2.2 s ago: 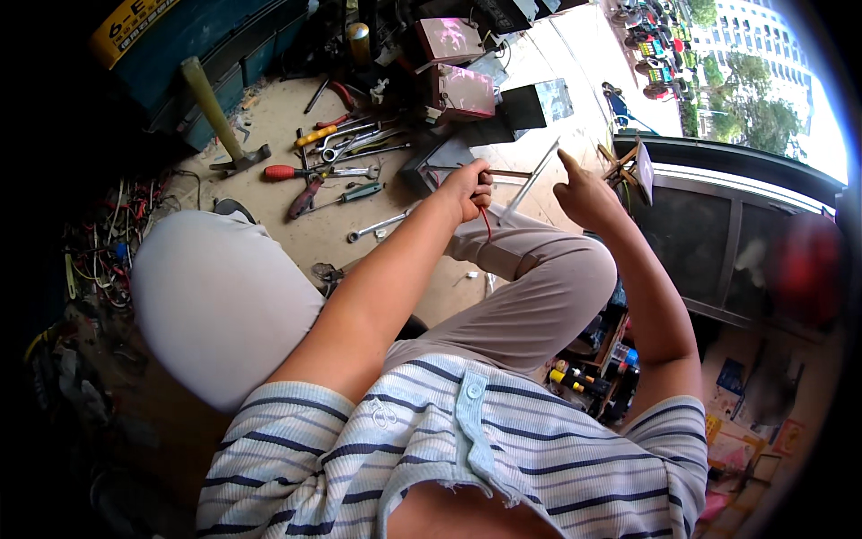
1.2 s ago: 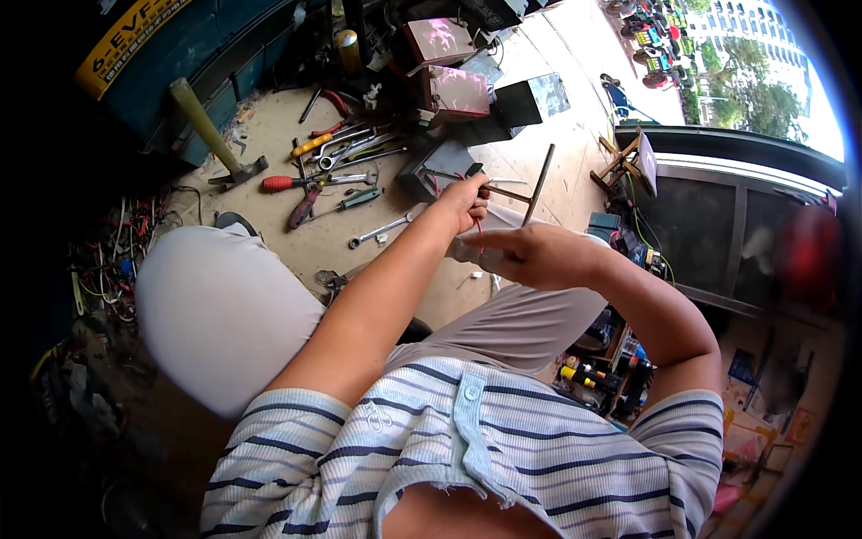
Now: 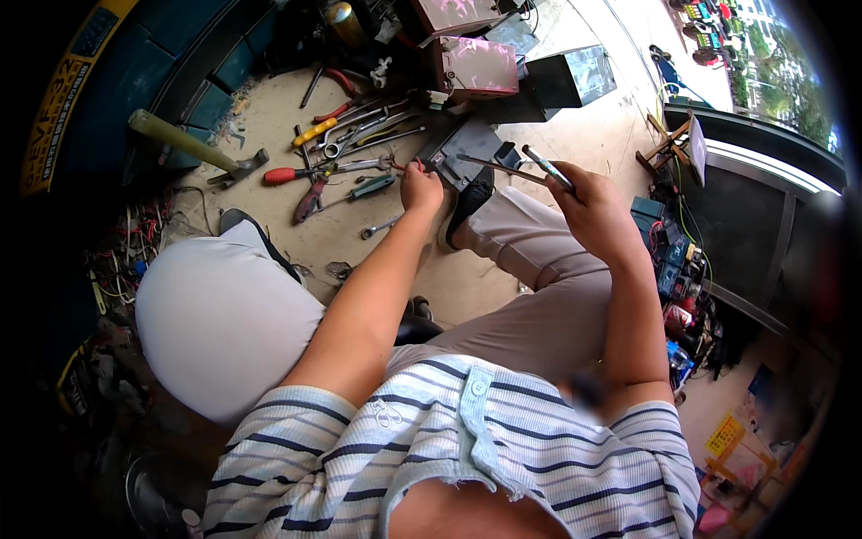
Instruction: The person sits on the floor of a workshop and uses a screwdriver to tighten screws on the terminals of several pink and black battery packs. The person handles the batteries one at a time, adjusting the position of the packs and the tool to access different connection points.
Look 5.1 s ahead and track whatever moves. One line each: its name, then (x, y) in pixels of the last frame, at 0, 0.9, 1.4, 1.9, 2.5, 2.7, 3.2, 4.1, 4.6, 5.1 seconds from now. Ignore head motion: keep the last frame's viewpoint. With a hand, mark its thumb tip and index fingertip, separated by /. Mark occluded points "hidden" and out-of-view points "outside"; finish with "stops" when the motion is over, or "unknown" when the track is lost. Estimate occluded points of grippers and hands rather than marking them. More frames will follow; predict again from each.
metal T-handle wrench: (523, 174) (542, 174) (552, 185) (577, 146) (560, 91) (557, 88) (540, 58) (541, 45) (560, 40) (552, 51)
short red wire: (419, 166) (383, 193) (394, 119) (417, 86) (425, 85) (427, 85) (431, 88) (426, 106) (434, 94) (431, 94)
left hand: (432, 171)/(422, 167) (397, 208)/(396, 202) (397, 127)/(397, 133) (429, 78)/(440, 95) (445, 93)/(439, 95) (447, 95)/(438, 94) (448, 96)/(441, 93) (453, 94)/(449, 100) (459, 86)/(456, 95) (452, 80)/(454, 86)
right hand: (553, 179)/(554, 165) (573, 187)/(564, 170) (568, 184)/(567, 186) (605, 170)/(604, 165) (597, 112)/(600, 110) (596, 107)/(598, 106) (585, 65)/(582, 69) (582, 48)/(573, 46) (604, 34)/(598, 43) (591, 56)/(580, 58)

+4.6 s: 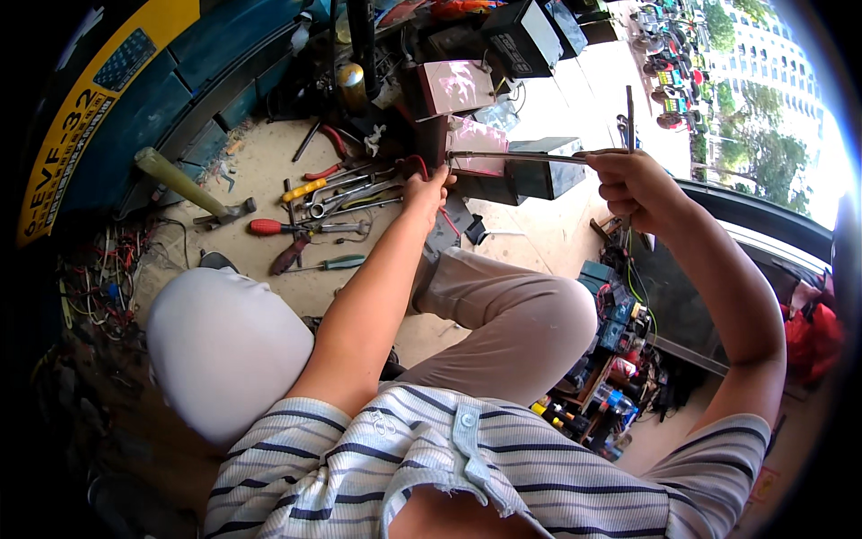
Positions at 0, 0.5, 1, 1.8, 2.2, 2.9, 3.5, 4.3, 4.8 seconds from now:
metal T-handle wrench: (555, 158) (547, 169) (548, 165) (555, 159) (553, 158) (551, 162) (540, 173) (564, 165) (562, 160)
short red wire: (423, 171) (421, 170) (422, 169) (430, 204) (434, 207) (432, 208) (431, 217) (506, 209) (505, 208)
left hand: (447, 167)/(443, 174) (442, 161)/(442, 166) (446, 161)/(441, 171) (447, 162)/(437, 173) (446, 160)/(439, 173) (447, 134)/(450, 156) (443, 138)/(442, 166) (493, 145)/(489, 159) (494, 140)/(494, 158)
right hand: (594, 158)/(586, 164) (579, 182)/(568, 177) (582, 174)/(569, 171) (596, 158)/(618, 167) (587, 160)/(597, 166) (583, 167)/(571, 168) (592, 197)/(559, 175) (631, 148)/(626, 110) (602, 169)/(586, 132)

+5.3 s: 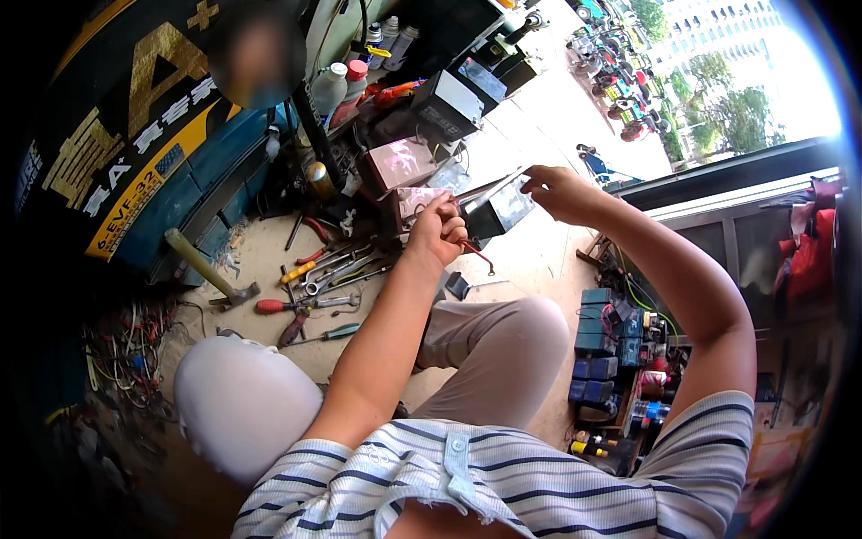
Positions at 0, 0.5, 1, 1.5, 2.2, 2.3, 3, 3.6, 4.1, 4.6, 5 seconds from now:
metal T-handle wrench: (490, 190) (487, 186) (487, 184) (489, 190) (496, 202) (498, 208) (496, 211) (498, 216) (491, 216) (493, 222) (491, 224)
short red wire: (469, 245) (471, 247) (467, 247) (466, 246) (481, 257) (481, 259) (478, 263) (479, 267) (477, 269) (472, 271) (473, 275)
left hand: (448, 193)/(445, 202) (452, 190)/(450, 199) (454, 189)/(452, 198) (458, 189)/(454, 198) (475, 199)/(466, 209) (477, 201)/(467, 211) (479, 205)/(470, 213) (480, 209)/(470, 216) (479, 210)/(468, 218) (480, 217)/(470, 225) (482, 218)/(472, 226)
right hand: (538, 195)/(523, 181) (537, 220)/(523, 216) (515, 266)/(512, 264) (492, 284)/(461, 270) (533, 224)/(526, 206) (528, 208)/(519, 179) (521, 276)/(508, 272) (541, 210)/(523, 177) (511, 241)/(482, 191) (515, 276)/(488, 265) (511, 282)/(472, 254)

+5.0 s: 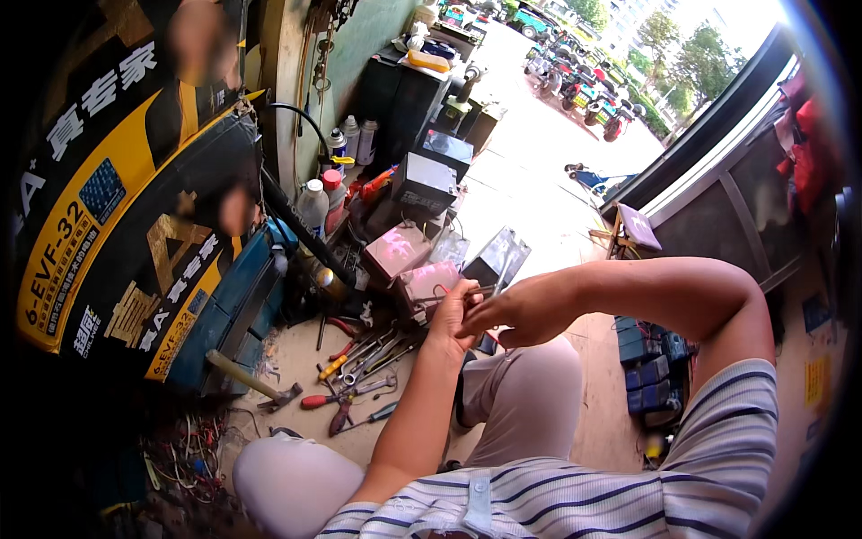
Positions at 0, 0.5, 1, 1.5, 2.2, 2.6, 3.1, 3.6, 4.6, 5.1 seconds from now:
metal T-handle wrench: (486, 287) (496, 291) (497, 292) (485, 302) (487, 307) (486, 293) (489, 294) (480, 293) (474, 281) (469, 283)
short red wire: (487, 335) (489, 338) (484, 336) (485, 338) (392, 340) (394, 303) (408, 273) (405, 268) (413, 266) (392, 264)
left hand: (481, 283)/(474, 292) (477, 283)/(471, 292) (479, 286)/(473, 295) (460, 283)/(476, 304) (408, 333)/(411, 337) (405, 303)/(407, 303) (415, 282)/(408, 275) (409, 280)/(403, 282) (411, 277)/(403, 274) (398, 278)/(392, 274)
right hand: (513, 335)/(473, 320) (524, 341)/(490, 325) (526, 334)/(505, 324) (510, 311)/(495, 295) (530, 308)/(515, 299) (521, 294)/(514, 287) (523, 296)/(513, 293) (510, 299)/(502, 291) (499, 284)/(491, 281) (490, 280)/(494, 278)

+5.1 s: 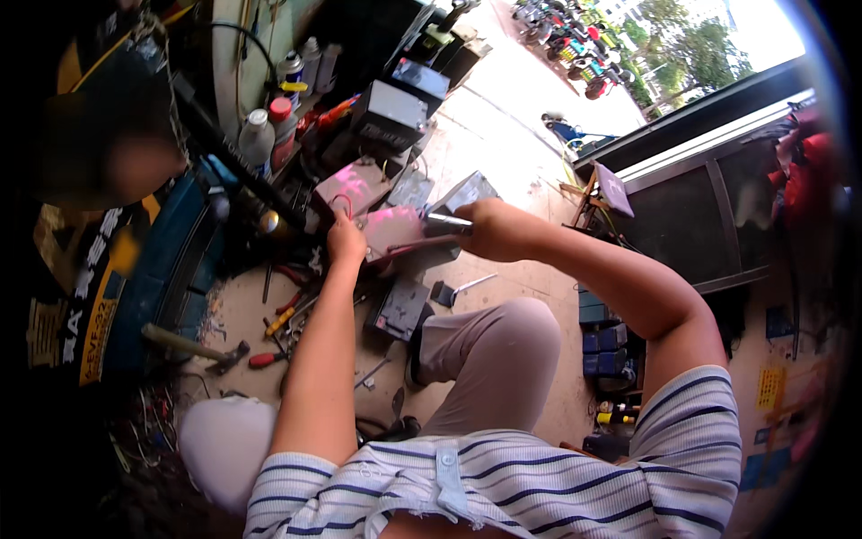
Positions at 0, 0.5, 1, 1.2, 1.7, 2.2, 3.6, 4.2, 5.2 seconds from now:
metal T-handle wrench: (434, 239) (423, 211) (416, 210) (414, 206) (402, 192) (388, 199) (426, 187) (444, 199) (456, 195)
short red wire: (346, 203) (349, 231) (351, 233) (352, 234) (370, 255) (371, 259) (418, 246) (427, 248) (446, 250)
left hand: (353, 221)/(345, 215) (367, 229)/(363, 232) (367, 229)/(364, 231) (368, 230)/(364, 232) (387, 251)/(365, 254) (390, 253)/(367, 248) (386, 201)/(392, 211) (403, 199)/(400, 215) (417, 193)/(413, 206)
right hand: (459, 238)/(463, 235) (457, 215)/(458, 208) (448, 206)/(449, 205) (445, 198)/(447, 197) (423, 181)/(419, 184) (418, 181)/(412, 187) (429, 162)/(423, 144) (499, 197)/(489, 190) (503, 215)/(484, 199)

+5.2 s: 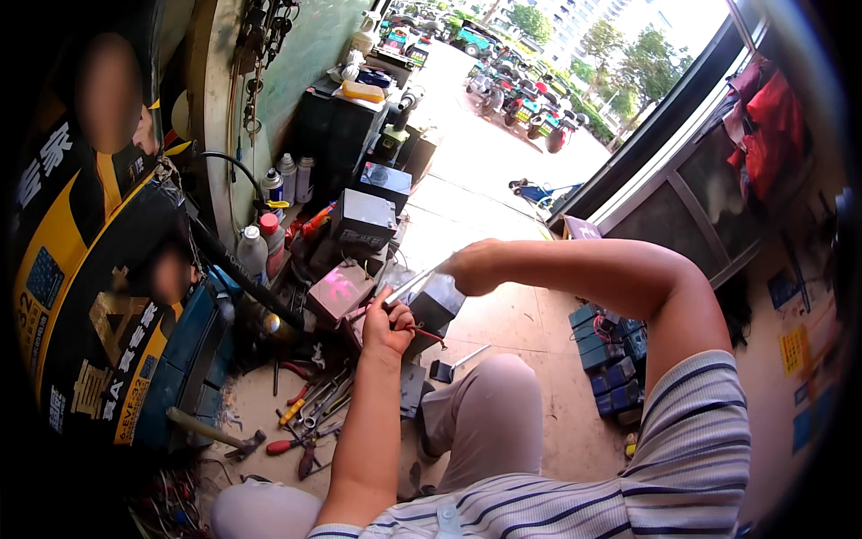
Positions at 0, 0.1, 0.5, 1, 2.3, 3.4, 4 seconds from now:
metal T-handle wrench: (415, 282) (414, 282) (407, 281) (397, 280) (416, 287) (420, 279) (407, 262)
short red wire: (416, 330) (416, 330) (409, 330) (409, 329) (411, 332) (357, 315) (355, 320)
left hand: (383, 286)/(381, 298) (383, 286)/(382, 298) (387, 285)/(384, 297) (383, 284)/(379, 295) (389, 291)/(388, 300) (360, 323)/(356, 323) (364, 330)/(349, 327)
right hand: (456, 290)/(439, 280) (430, 280)/(396, 252) (440, 279)/(409, 251) (426, 288)/(378, 255) (451, 301)/(425, 267) (456, 281)/(454, 275) (432, 256)/(435, 256)

